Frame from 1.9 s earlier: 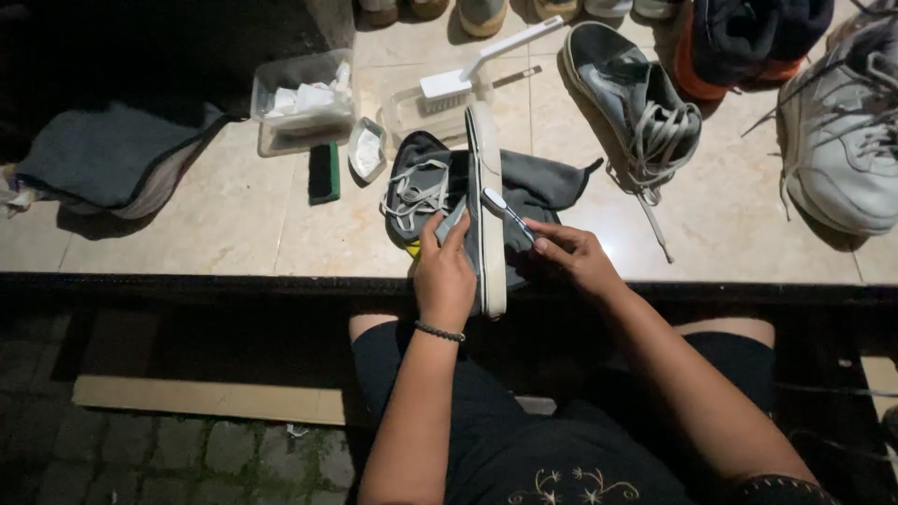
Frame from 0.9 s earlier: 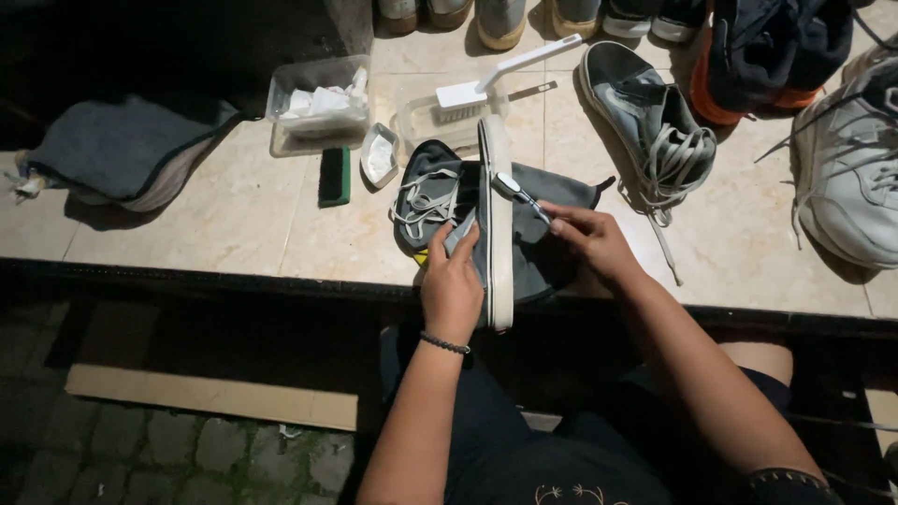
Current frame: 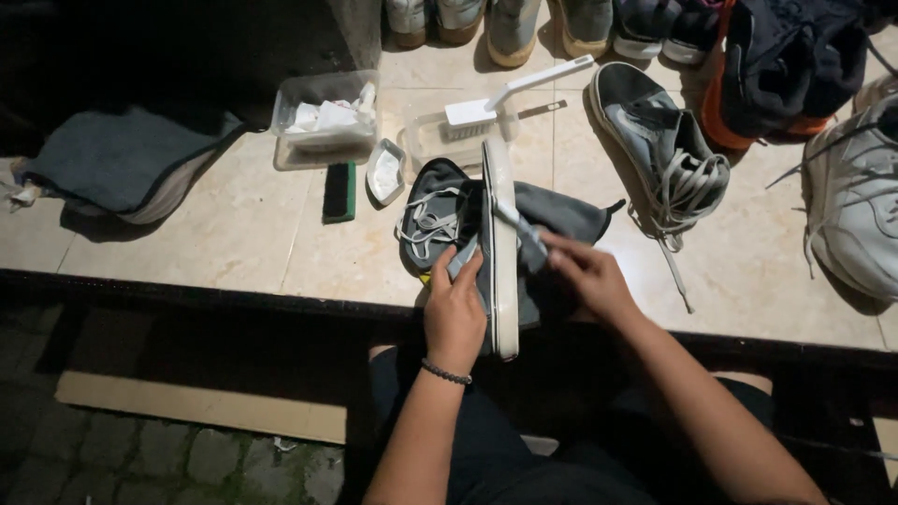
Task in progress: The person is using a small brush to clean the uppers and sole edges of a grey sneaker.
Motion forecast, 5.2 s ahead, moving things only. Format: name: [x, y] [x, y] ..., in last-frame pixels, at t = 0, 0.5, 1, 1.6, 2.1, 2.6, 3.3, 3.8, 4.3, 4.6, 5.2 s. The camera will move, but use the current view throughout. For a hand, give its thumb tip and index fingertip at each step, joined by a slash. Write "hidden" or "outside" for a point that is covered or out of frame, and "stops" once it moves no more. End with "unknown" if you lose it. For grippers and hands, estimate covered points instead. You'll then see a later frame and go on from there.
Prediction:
grey sneaker with white sole: [498, 252] [492, 248] [499, 249] [504, 250] [511, 254] [511, 251] [514, 253] [536, 245] [550, 236] [563, 236] [521, 235]
blue and white toothbrush: [529, 234] [529, 271] [536, 298] [530, 281] [534, 242] [534, 242] [541, 238] [590, 210] [606, 211] [622, 205] [556, 219]
loose light grey shoelace: [432, 224] [432, 224] [432, 224] [432, 224] [445, 213] [390, 216] [390, 216] [425, 224] [375, 226] [385, 226] [380, 235]
left hand: [468, 280]/[479, 253] [464, 281]/[475, 253] [469, 281]/[483, 250] [475, 284]/[486, 254] [464, 240]/[443, 204] [366, 221]/[362, 218] [362, 202]/[369, 197] [449, 241]/[446, 225] [338, 214]/[333, 208] [387, 238]/[353, 210] [518, 276]/[507, 240]
right hand: [548, 257]/[541, 235] [547, 289]/[538, 269] [559, 327]/[548, 301] [546, 303]/[539, 277] [519, 288]/[540, 236] [523, 286]/[544, 235] [521, 285]/[552, 224] [554, 267]/[574, 219] [568, 265]/[592, 218] [581, 263]/[607, 214] [559, 251]/[551, 226]

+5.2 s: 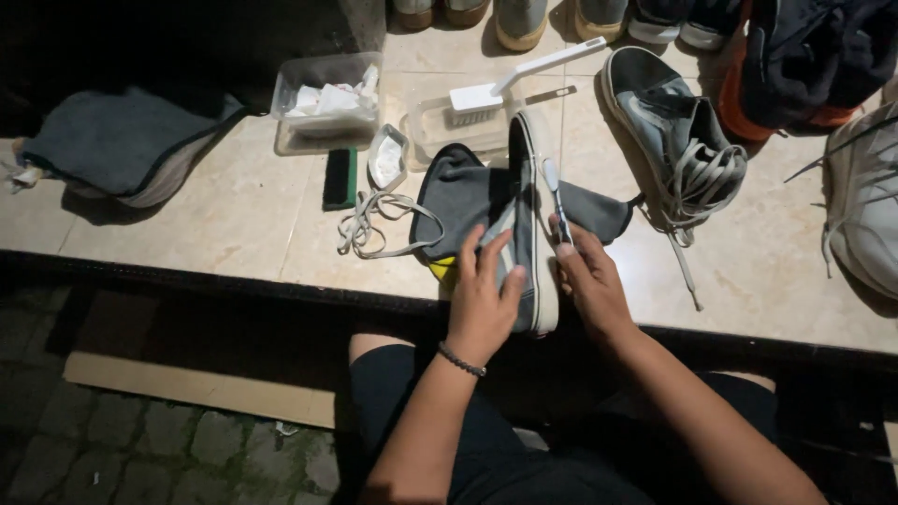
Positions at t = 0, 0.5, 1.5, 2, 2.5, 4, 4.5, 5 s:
grey sneaker with white sole: [523, 227] [518, 230] [515, 228] [515, 231] [507, 232] stops
blue and white toothbrush: [560, 212] [551, 209] [552, 249] [550, 227] [542, 208] [569, 282] [565, 281] [552, 224]
left hand: [519, 271]/[508, 233] [499, 270]/[500, 235] [499, 268]/[470, 214] [495, 262]/[482, 230] [488, 265]/[492, 230] stops
right hand: [562, 245]/[554, 219] [568, 240]/[559, 206] [584, 276]/[559, 250] [585, 254]/[554, 230] [564, 233]/[544, 204] [598, 282]/[571, 269] [597, 286]/[571, 275] [581, 230]/[560, 215]

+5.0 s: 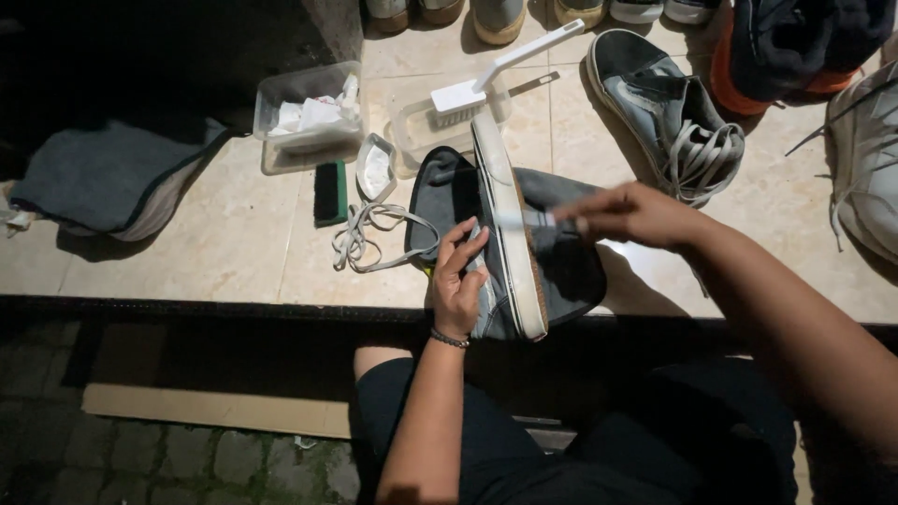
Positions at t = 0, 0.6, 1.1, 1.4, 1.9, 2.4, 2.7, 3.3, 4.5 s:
grey sneaker with white sole: [502, 229] [509, 231] [509, 248] [522, 251] [529, 254] [527, 250] [528, 254] [528, 247] [526, 245]
blue and white toothbrush: [549, 219] [605, 162] [673, 112] [610, 63] [516, 110] [571, 126] [519, 102] [543, 134] [564, 129]
grey and yellow cloth: [542, 241] [551, 243] [569, 247] [579, 249] [568, 253] stops
left hand: [482, 269]/[484, 233] [487, 257]/[478, 220] [484, 265]/[488, 239] [502, 264]/[503, 226] [505, 262]/[511, 224] stops
right hand: [579, 223]/[556, 209] [595, 203]/[611, 174] [646, 156]/[653, 157] [554, 112]/[572, 110] [523, 147]/[527, 139] [549, 169]/[555, 155] [515, 147]/[519, 129] [533, 179]/[533, 161] [532, 172]/[541, 157]

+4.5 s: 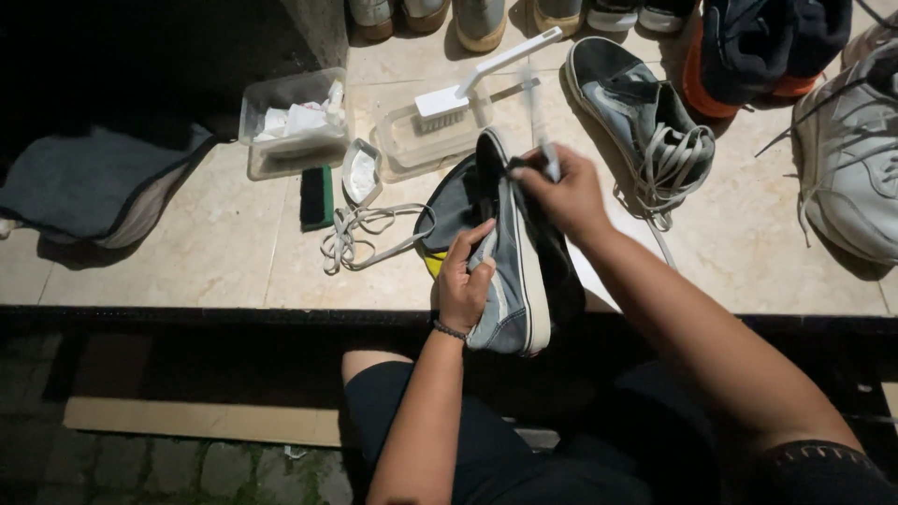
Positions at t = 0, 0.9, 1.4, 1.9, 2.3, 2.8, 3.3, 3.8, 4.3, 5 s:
blue and white toothbrush: [543, 133] [558, 152] [542, 249] [588, 202] [525, 185] [530, 198] [548, 257] [541, 238] [539, 226] [558, 270]
left hand: [489, 257]/[491, 222] [488, 258]/[490, 223] [488, 259]/[492, 224] [482, 259]/[485, 224] [482, 261]/[484, 225] [483, 258]/[485, 222] [483, 262]/[488, 225] [476, 262]/[477, 228] stops
right hand: [514, 174]/[522, 160] [521, 194]/[532, 183] [527, 290]/[530, 273] [604, 231]/[600, 204] [541, 203]/[532, 190] [549, 219]/[539, 203] [572, 282]/[558, 268] [560, 258]/[550, 243] [560, 238]/[544, 226] [582, 274]/[567, 268]

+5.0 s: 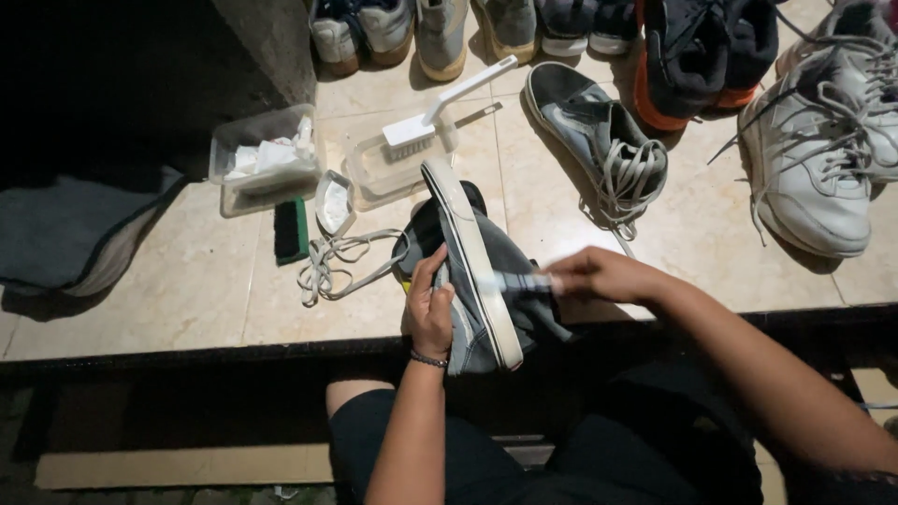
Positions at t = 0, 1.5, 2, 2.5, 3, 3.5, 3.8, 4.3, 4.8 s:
blue and white toothbrush: [528, 282] [542, 345] [531, 300] [541, 318] [535, 314] [535, 327] [533, 315] [525, 279] [540, 316]
right hand: [550, 285]/[536, 279] [561, 335]/[545, 334] [557, 294]/[544, 289] [569, 310]/[549, 311] [566, 307]/[545, 305] [565, 319]/[543, 317] [564, 307]/[548, 311] [555, 277]/[542, 275] [559, 310]/[549, 313]

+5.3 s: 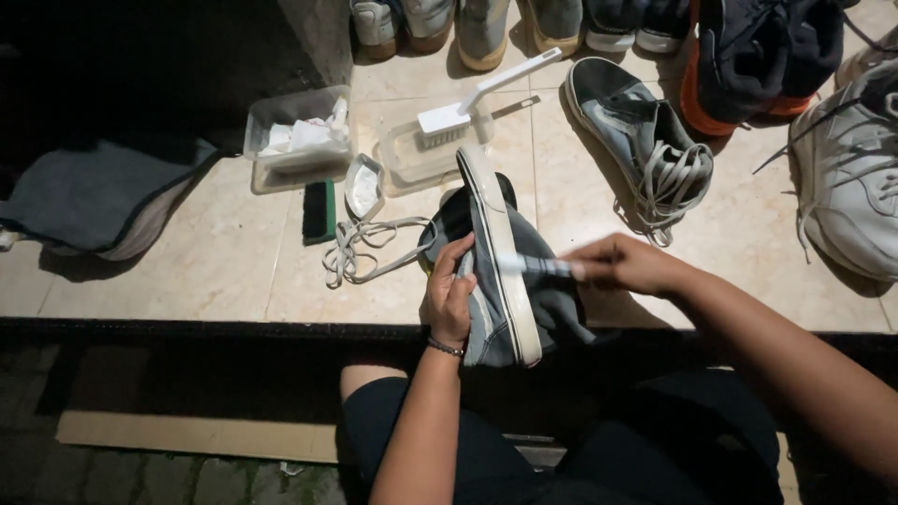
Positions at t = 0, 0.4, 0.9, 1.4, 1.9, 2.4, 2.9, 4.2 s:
blue and white toothbrush: [549, 267] [555, 246] [564, 293] [563, 306] [543, 245] [539, 214] [548, 227] [519, 189]
right hand: [574, 273]/[562, 273] [579, 247]/[569, 245] [587, 294]/[581, 297] [586, 308]/[572, 308] [568, 253]/[557, 244] [561, 221]/[551, 211] [575, 233]/[564, 228] [516, 223]/[520, 203]

